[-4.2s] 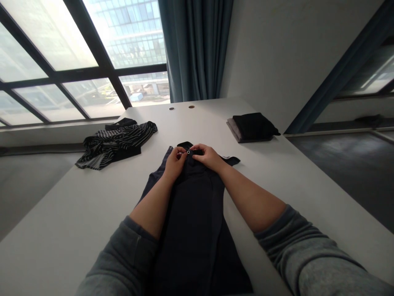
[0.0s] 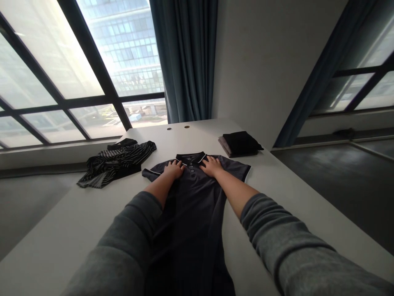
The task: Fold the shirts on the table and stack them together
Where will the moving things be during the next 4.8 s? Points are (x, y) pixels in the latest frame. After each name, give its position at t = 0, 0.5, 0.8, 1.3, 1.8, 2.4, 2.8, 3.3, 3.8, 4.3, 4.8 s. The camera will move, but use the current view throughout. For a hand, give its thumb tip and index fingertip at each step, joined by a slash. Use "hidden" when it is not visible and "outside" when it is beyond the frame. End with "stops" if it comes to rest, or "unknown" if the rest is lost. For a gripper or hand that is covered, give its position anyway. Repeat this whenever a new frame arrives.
dark navy polo shirt with white trim: (191, 222) (193, 215) (183, 207) (181, 217) (183, 223) (190, 228) (193, 218) (194, 214) (191, 215) (191, 219) (190, 221)
left hand: (185, 165)/(182, 161) (177, 159)/(173, 154) (171, 167)/(170, 163) (140, 277)/(152, 251) (120, 284)/(126, 286) (152, 250)/(151, 249) (182, 165)/(175, 160) (181, 161)/(174, 156) (165, 170)/(158, 165) (128, 183)/(127, 183) (145, 180)/(142, 176)
right hand: (199, 166)/(202, 160) (199, 158)/(199, 155) (203, 200)/(198, 187) (229, 250)/(220, 250) (252, 255)/(246, 262) (233, 219)/(223, 214) (191, 167)/(194, 157) (191, 160)/(193, 153) (206, 161)/(206, 156) (227, 169)/(229, 162) (229, 168)/(231, 165)

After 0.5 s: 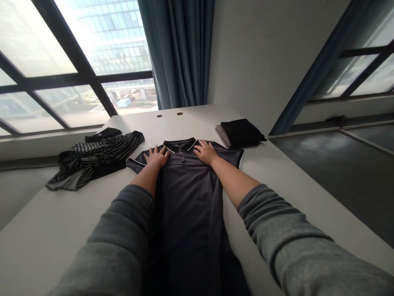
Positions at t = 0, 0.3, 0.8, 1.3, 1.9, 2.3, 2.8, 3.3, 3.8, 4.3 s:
dark navy polo shirt with white trim: (188, 210) (177, 206) (174, 222) (176, 233) (184, 235) (188, 215) (189, 210) (186, 212) (186, 216) (185, 218)
left hand: (170, 151)/(164, 146) (162, 162)/(161, 157) (128, 292)/(141, 262) outside (138, 268)/(139, 262) (174, 159)/(166, 154) (174, 153)/(166, 147) (155, 165)/(147, 159) (112, 181)/(112, 181) (132, 177)/(130, 171)
right hand: (194, 150)/(194, 146) (198, 200)/(193, 184) (229, 257)/(218, 257) (257, 269)/(250, 277) (233, 222)/(221, 215) (185, 160)/(188, 149) (185, 152)/(187, 144) (201, 154)/(202, 147) (225, 161)/(226, 154) (227, 161)/(228, 157)

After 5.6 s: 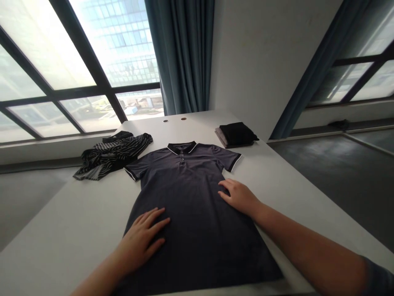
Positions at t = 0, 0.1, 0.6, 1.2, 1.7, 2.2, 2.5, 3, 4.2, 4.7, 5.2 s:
dark navy polo shirt with white trim: (188, 204) (187, 206) (184, 212) (185, 211) (186, 209) (188, 213) (190, 213) (190, 214) (188, 211) stops
left hand: (158, 233)/(167, 216) (147, 245)/(153, 229) (124, 255)/(126, 252) (153, 243)/(157, 221) (133, 170)/(128, 175) (132, 166)/(127, 163) (144, 158)/(143, 154) (169, 161)/(163, 160) (137, 192)/(136, 182) (136, 193)/(137, 185) (136, 194)/(137, 185)
right hand: (220, 189)/(218, 183) (224, 194)/(222, 185) (233, 198)/(229, 194) (219, 238)/(211, 214) (235, 162)/(244, 161) (234, 158)/(236, 156) (232, 155)/(233, 151) (229, 157)/(227, 150) (224, 156)/(220, 147) (201, 169)/(198, 164) (206, 165)/(205, 167)

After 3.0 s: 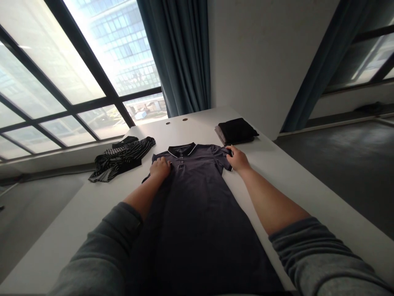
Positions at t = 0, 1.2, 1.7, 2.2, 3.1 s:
left hand: (169, 162)/(164, 161) (140, 192)/(140, 183) (140, 192)/(141, 185) (140, 193)/(141, 186) (141, 192)/(141, 182)
right hand: (228, 155)/(225, 148) (222, 154)/(218, 145) (199, 168)/(196, 164) (204, 164)/(204, 166) (201, 165)/(204, 156)

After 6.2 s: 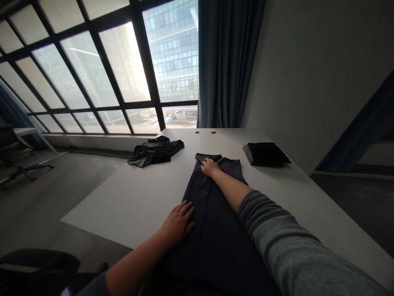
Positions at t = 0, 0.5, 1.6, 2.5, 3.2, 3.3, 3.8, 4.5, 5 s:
dark navy polo shirt with white trim: (217, 214) (208, 208) (219, 201) (209, 201) (205, 201) (206, 202) (204, 201) stops
left hand: (194, 223)/(197, 209) (174, 216)/(174, 221) (250, 249)/(260, 250) (227, 247)/(221, 246) (198, 255)/(199, 244) (197, 251)/(204, 233) (180, 248)/(191, 229) (169, 234)/(176, 234) (166, 239)/(178, 236)
right hand: (201, 166)/(202, 163) (195, 161)/(197, 156) unknown

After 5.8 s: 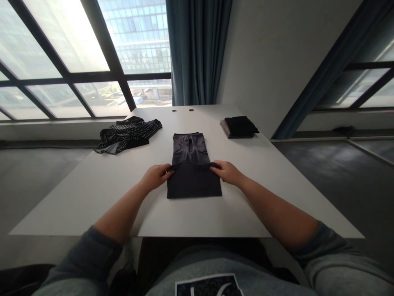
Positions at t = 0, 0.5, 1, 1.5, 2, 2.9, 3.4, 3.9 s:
dark navy polo shirt with white trim: (192, 166) (192, 166) (192, 170) (193, 175) (193, 170) (192, 173) (193, 173) (193, 176)
left hand: (173, 172)/(171, 174) (173, 170)/(173, 168) (173, 145)/(173, 146) (178, 138)/(175, 137) (178, 132)/(176, 128) (172, 157)/(177, 156) (174, 163)/(179, 162) (190, 157)/(189, 148)
right hand: (210, 170)/(210, 172) (210, 168)/(210, 167) (205, 142)/(204, 143) (200, 134)/(201, 134) (200, 130)/(203, 125) (209, 154)/(202, 153) (211, 158)/(204, 161) (194, 157)/(195, 147)

